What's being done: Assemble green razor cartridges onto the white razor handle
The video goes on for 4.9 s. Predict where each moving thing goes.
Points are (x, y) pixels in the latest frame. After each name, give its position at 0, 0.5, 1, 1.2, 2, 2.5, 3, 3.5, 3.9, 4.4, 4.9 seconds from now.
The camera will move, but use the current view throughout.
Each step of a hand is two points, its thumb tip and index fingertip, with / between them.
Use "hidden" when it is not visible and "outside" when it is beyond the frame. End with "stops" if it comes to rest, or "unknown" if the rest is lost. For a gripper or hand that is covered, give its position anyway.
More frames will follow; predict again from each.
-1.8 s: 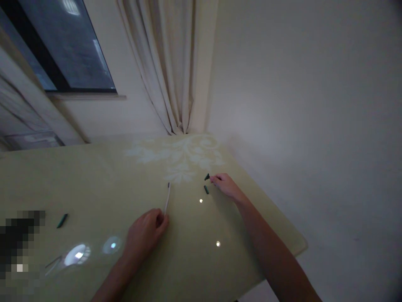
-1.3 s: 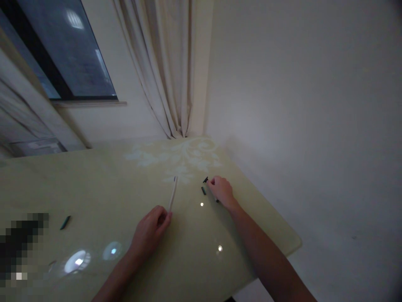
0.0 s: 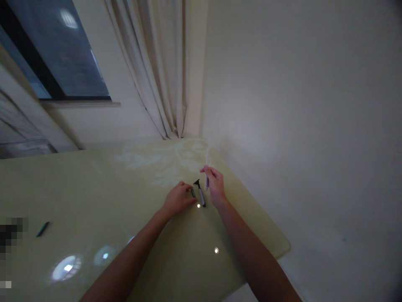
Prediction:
white toothbrush: (207, 168) (189, 181) (177, 197) (176, 200) (169, 207) (168, 208) (167, 209) (170, 203) (172, 202) (170, 207) (165, 205)
green razor cartridge: (193, 193) (170, 212) (155, 217) (155, 217) (157, 221) (156, 221) (155, 223) (159, 221) (159, 223) (163, 231) (153, 225)
left hand: (195, 198)/(193, 190) (173, 215)/(173, 208) (157, 222)/(158, 212) (157, 222)/(158, 212) (156, 226)/(157, 214) (155, 227)/(155, 213) (156, 228)/(153, 215) (154, 225)/(155, 223) (155, 229)/(154, 227) (162, 239)/(164, 219) (158, 231)/(154, 215)
right hand: (205, 166)/(200, 172) (188, 177)/(184, 182) (172, 197)/(164, 191) (169, 200)/(164, 199) (159, 220)/(161, 224) (158, 222)/(162, 226) (159, 226)/(163, 228) (164, 215)/(164, 219) (164, 215)/(160, 219) (165, 222)/(165, 223) (164, 207)/(157, 221)

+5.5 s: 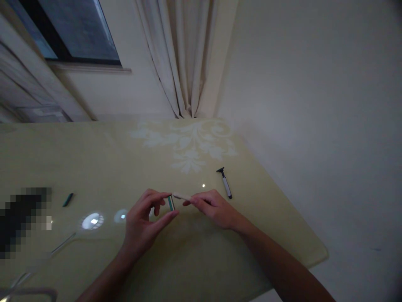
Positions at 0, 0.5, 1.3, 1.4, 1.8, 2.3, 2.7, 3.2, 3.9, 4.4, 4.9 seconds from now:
white toothbrush: (188, 200) (186, 207) (190, 200) (191, 198) (191, 199) (189, 207) (188, 206) (191, 199) (191, 200) (190, 203) (188, 214)
right hand: (188, 201)/(182, 210) (186, 206)/(186, 218) (188, 202)/(190, 213) (189, 201)/(188, 212) (190, 201)/(186, 209) (187, 204)/(189, 216) (187, 203)/(187, 215) (188, 200)/(187, 210) (188, 200)/(192, 214) (187, 205)/(186, 216) (187, 212)/(183, 222)

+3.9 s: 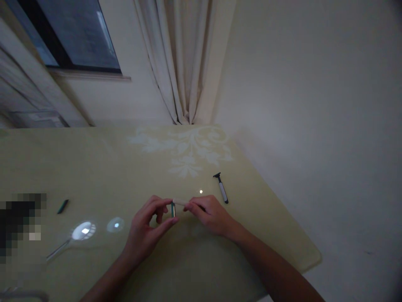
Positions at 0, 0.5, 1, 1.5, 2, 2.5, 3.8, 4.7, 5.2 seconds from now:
white toothbrush: (188, 206) (187, 208) (185, 220) (184, 216) (187, 210) (188, 213) (189, 206) (187, 212) (188, 207)
right hand: (185, 206)/(189, 219) (184, 210)/(183, 222) (184, 217)/(180, 228) (183, 215)/(179, 227) (185, 212)/(182, 225) (186, 212)/(182, 226) (187, 208)/(186, 223) stops

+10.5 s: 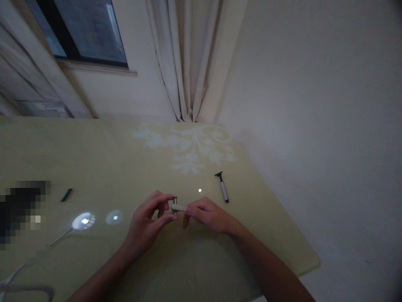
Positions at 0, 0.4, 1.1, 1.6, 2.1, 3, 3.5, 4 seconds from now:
right hand: (185, 207)/(185, 226) (186, 205)/(186, 225) (189, 204)/(191, 224) (190, 209)/(199, 226) (189, 204)/(199, 222) (188, 208)/(197, 224) (188, 206)/(197, 224) (186, 209)/(199, 227)

